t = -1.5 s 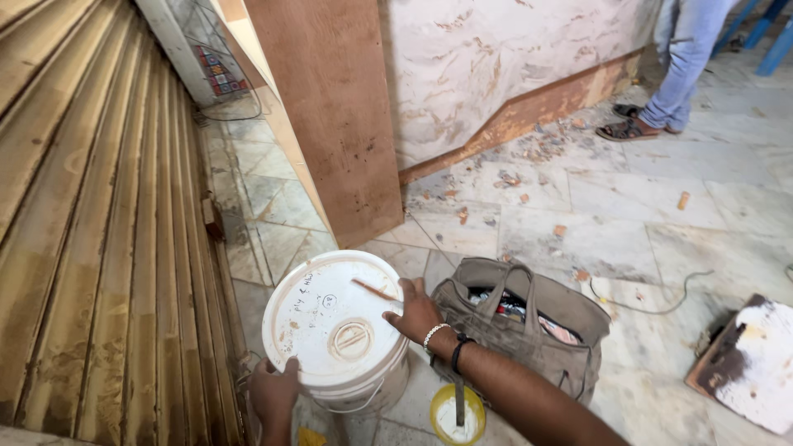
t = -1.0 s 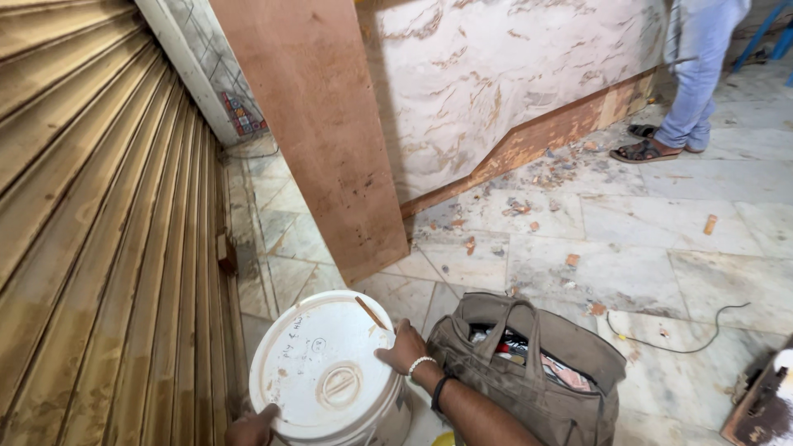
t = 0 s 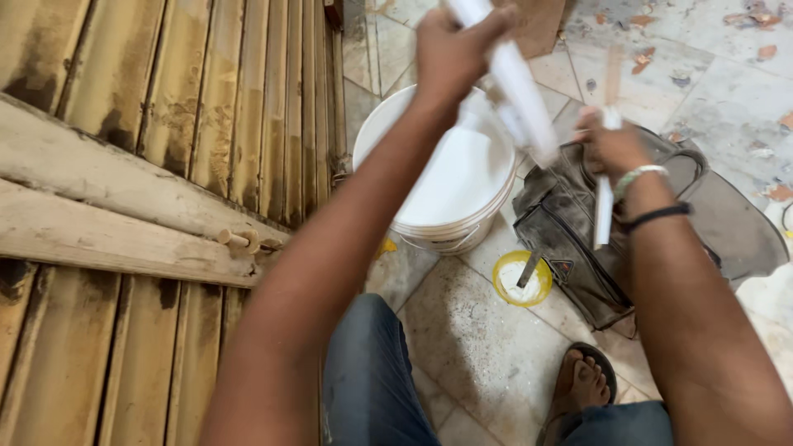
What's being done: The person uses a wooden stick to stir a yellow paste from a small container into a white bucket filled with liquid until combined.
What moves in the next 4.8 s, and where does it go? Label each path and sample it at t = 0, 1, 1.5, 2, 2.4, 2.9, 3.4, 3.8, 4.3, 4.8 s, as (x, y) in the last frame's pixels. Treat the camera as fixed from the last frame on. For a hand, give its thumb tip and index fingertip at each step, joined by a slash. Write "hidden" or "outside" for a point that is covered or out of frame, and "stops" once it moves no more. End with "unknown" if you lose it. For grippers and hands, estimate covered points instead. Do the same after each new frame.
white bucket lid: (511, 72) (667, 132) (624, 155) (598, 178) stops
long wooden stick: (608, 146) (769, 177) (744, 197) (640, 233) (561, 248) (578, 267) (665, 236) (748, 251) (637, 277) (548, 315)
small yellow tub: (522, 278) (522, 278) (522, 278) (522, 278) (522, 278) (547, 284) (564, 273) (545, 258) (503, 296) (445, 272)
short flat spatula strip: (528, 269) (528, 269) (528, 269) (528, 269) (528, 269) (551, 282) (571, 251) (549, 233) (507, 274) (514, 291)
left hand: (503, 19)/(496, 33) (600, 292)/(597, 273) (519, 296)/(507, 290) (521, 293)/(501, 278) (513, 298)/(501, 282) (498, 271)/(495, 268) (510, 234)/(556, 247) (497, 226)/(541, 237) (468, 235)/(515, 243) (427, 227)/(474, 228)
right hand: (590, 117)/(585, 129) (744, 147)/(745, 164) (726, 166)/(729, 186) (591, 224)/(590, 234) (564, 256)/(566, 251) (576, 276)/(571, 264) (619, 235)/(614, 224) (783, 193)/(721, 202) (608, 235)/(596, 237) (482, 274)/(486, 282)

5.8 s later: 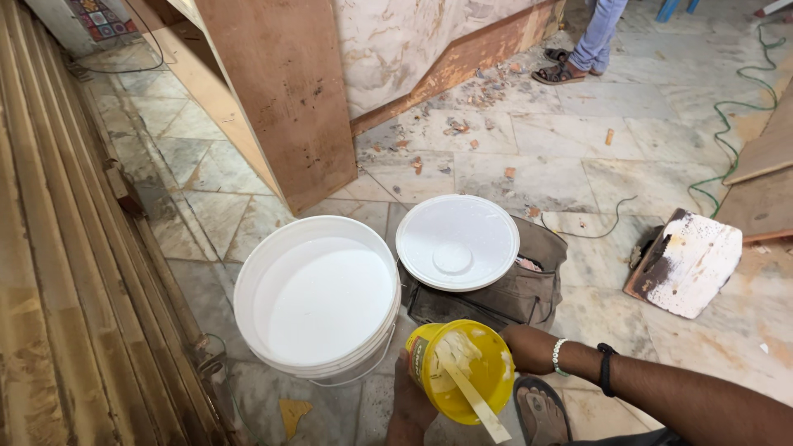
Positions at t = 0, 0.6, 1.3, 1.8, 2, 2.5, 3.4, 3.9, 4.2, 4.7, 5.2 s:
long wooden stick: hidden hidden (449, 255) (402, 247) (417, 241) (392, 234) (376, 257) (386, 260) (376, 232) (386, 265) (430, 255)
small yellow tub: (461, 369) (461, 378) (428, 390) (427, 361) (443, 365) (347, 441) (290, 351) (291, 347) (305, 333) (325, 338) (309, 350)
short flat spatula strip: (475, 399) (474, 403) (449, 419) (444, 383) (461, 392) outside (328, 356) (332, 351) (345, 338) (373, 334) (368, 336)
left hand: (399, 348)/(437, 333) (395, 353)/(438, 335) (357, 380)/(394, 350) (361, 368)/(402, 332) (371, 360)/(409, 330) outside/(311, 422) (243, 408)/(261, 355) (240, 411)/(260, 355) (251, 392)/(274, 342) (261, 391)/(277, 346) (253, 402)/(266, 359)
right hand: (501, 365)/(500, 360) (501, 358)/(502, 353) (469, 259)/(465, 249) (406, 254)/(400, 243) (424, 247)/(413, 240) (384, 241)/(382, 244) (396, 254)/(384, 256) (388, 252)/(378, 273) (397, 229)/(400, 241) (398, 276)/(356, 277) (466, 251)/(424, 252)

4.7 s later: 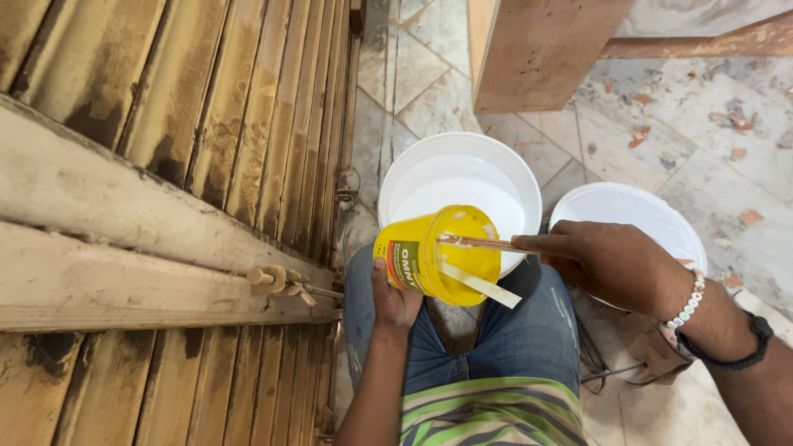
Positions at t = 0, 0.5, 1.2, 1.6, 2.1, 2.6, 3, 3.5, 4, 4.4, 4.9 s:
long wooden stick: (545, 249) (591, 268) (602, 263) (570, 205) (523, 222) (558, 219) (551, 233) (561, 219) (561, 245) (583, 245) (574, 255)
small yellow tub: (440, 255) (423, 255) (418, 263) (416, 266) (405, 259) (409, 250) (412, 249) (430, 240) (423, 240) (421, 240) (420, 247)
short flat spatula strip: (480, 285) (476, 284) (444, 290) (443, 292) (433, 284) (435, 274) (440, 276) (457, 267) (465, 268) (467, 266) (470, 275)
left hand: (374, 258)/(402, 232) (366, 262)/(389, 236) (350, 267)/(387, 242) (350, 270)/(386, 245) (344, 270)/(378, 243) (346, 263)/(378, 235) (348, 262)/(382, 233) (365, 250)/(403, 227) (355, 250)/(393, 226) (355, 250)/(392, 227) (357, 255)/(385, 232)
right hand: (549, 267)/(509, 238) (635, 295)/(588, 261) (635, 287)/(588, 258) (559, 210)/(550, 203) (520, 234)/(514, 212) (559, 225)/(542, 235) (554, 223)/(532, 236) (570, 225)/(556, 216) (546, 258)/(516, 237) (588, 266)/(566, 236) (567, 260)/(556, 250)

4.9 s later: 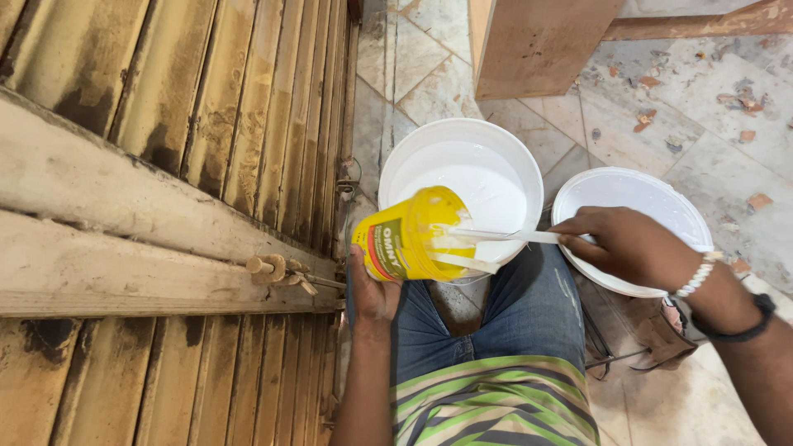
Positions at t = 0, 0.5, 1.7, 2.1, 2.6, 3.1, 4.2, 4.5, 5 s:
long wooden stick: (570, 239) (541, 239) (514, 211) (546, 202) (551, 209) (537, 239) (577, 210) (527, 215) (538, 218)
small yellow tub: (415, 235) (417, 231) (402, 237) (399, 225) (409, 223) (412, 228) (389, 218) (402, 228) (393, 224)
short flat spatula strip: (466, 263) (467, 254) (438, 257) (438, 243) (450, 243) (461, 252) (434, 223) (448, 235) (436, 229)
left hand: (351, 246)/(379, 222) (352, 245)/(382, 221) (339, 251)/(372, 223) (335, 245)/(368, 214) (343, 241)/(378, 212) (345, 239)/(381, 216) (325, 242)/(362, 213) (335, 247)/(373, 219) (328, 247)/(363, 216)
right hand: (562, 245)/(552, 235) (540, 249)/(521, 228) (499, 216)/(501, 204) (552, 202)/(538, 196) (559, 206)/(539, 202) (534, 255)/(503, 227) (559, 214)/(545, 202) (499, 212)/(491, 213) (536, 223)/(527, 202)

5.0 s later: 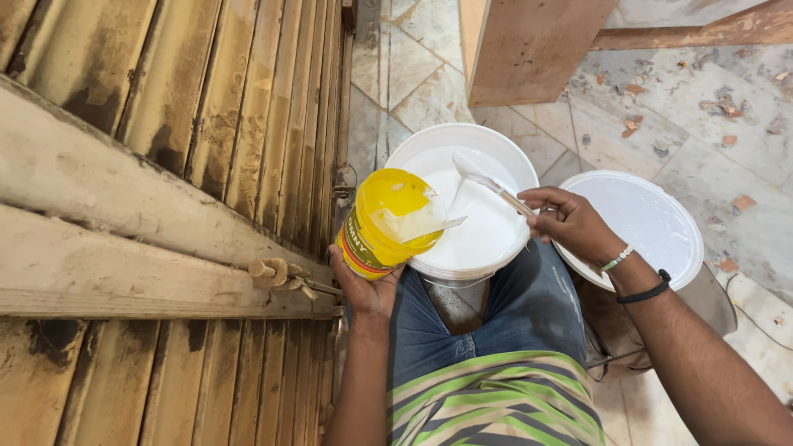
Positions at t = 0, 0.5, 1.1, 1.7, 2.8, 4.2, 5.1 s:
long wooden stick: (533, 216) (540, 224) (542, 213) (526, 214) (522, 230) (550, 212) (545, 222)
small yellow tub: (392, 223) (393, 224) (398, 224) (405, 224) (394, 229) (398, 218) (414, 219)
short flat spatula strip: (434, 228) (436, 230) (442, 230) (450, 233) (437, 246) (439, 226) (460, 229)
left hand: (327, 247)/(361, 216) (330, 248)/(363, 217) (334, 248)/(366, 216) (341, 245)/(375, 217) (327, 248)/(359, 218) (334, 241)/(369, 213) (348, 236)/(385, 212)
right hand: (531, 220)/(521, 200) (537, 203)/(516, 206) (531, 203)/(517, 211) (513, 220)/(500, 197) (511, 225)/(498, 235) (542, 195)/(529, 193) (529, 227)/(510, 208)

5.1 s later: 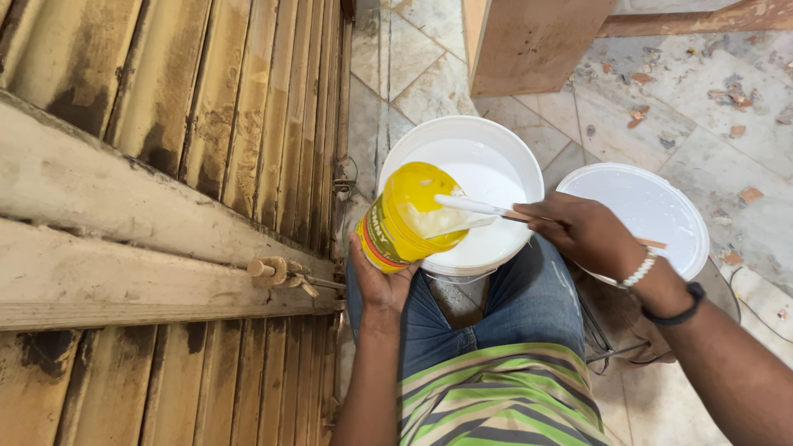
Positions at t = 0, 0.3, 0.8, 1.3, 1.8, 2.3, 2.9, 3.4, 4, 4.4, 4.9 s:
long wooden stick: (549, 222) (546, 214) (555, 220) (530, 200) (569, 204) (513, 208) (545, 197) (541, 195) (559, 228) (537, 216) (554, 214)
small yellow tub: (414, 216) (419, 216) (409, 218) (420, 220) (383, 213) (404, 253) (405, 243) (419, 229) (409, 223) (422, 225) (391, 216)
short flat spatula strip: (461, 227) (464, 227) (454, 228) (468, 230) (421, 222) (442, 271) (442, 259) (454, 247) (444, 240) (462, 243) (427, 227)
left hand: (346, 233)/(384, 209) (351, 235)/(387, 210) (343, 237)/(380, 212) (353, 237)/(388, 212) (324, 241)/(364, 211) (342, 259)/(380, 225) (342, 251)/(378, 217) (354, 244)/(386, 215) (342, 241)/(378, 213) (354, 240)/(391, 212) (334, 241)/(373, 210)
right hand: (532, 227)/(513, 207) (543, 226)/(525, 198) (547, 234)/(527, 206) (520, 205)/(511, 191) (544, 206)/(540, 194) (482, 209)/(479, 201) (539, 197)/(531, 190) (544, 197)/(527, 188) (550, 244)/(533, 217) (527, 229)/(521, 200) (544, 224)/(538, 200)

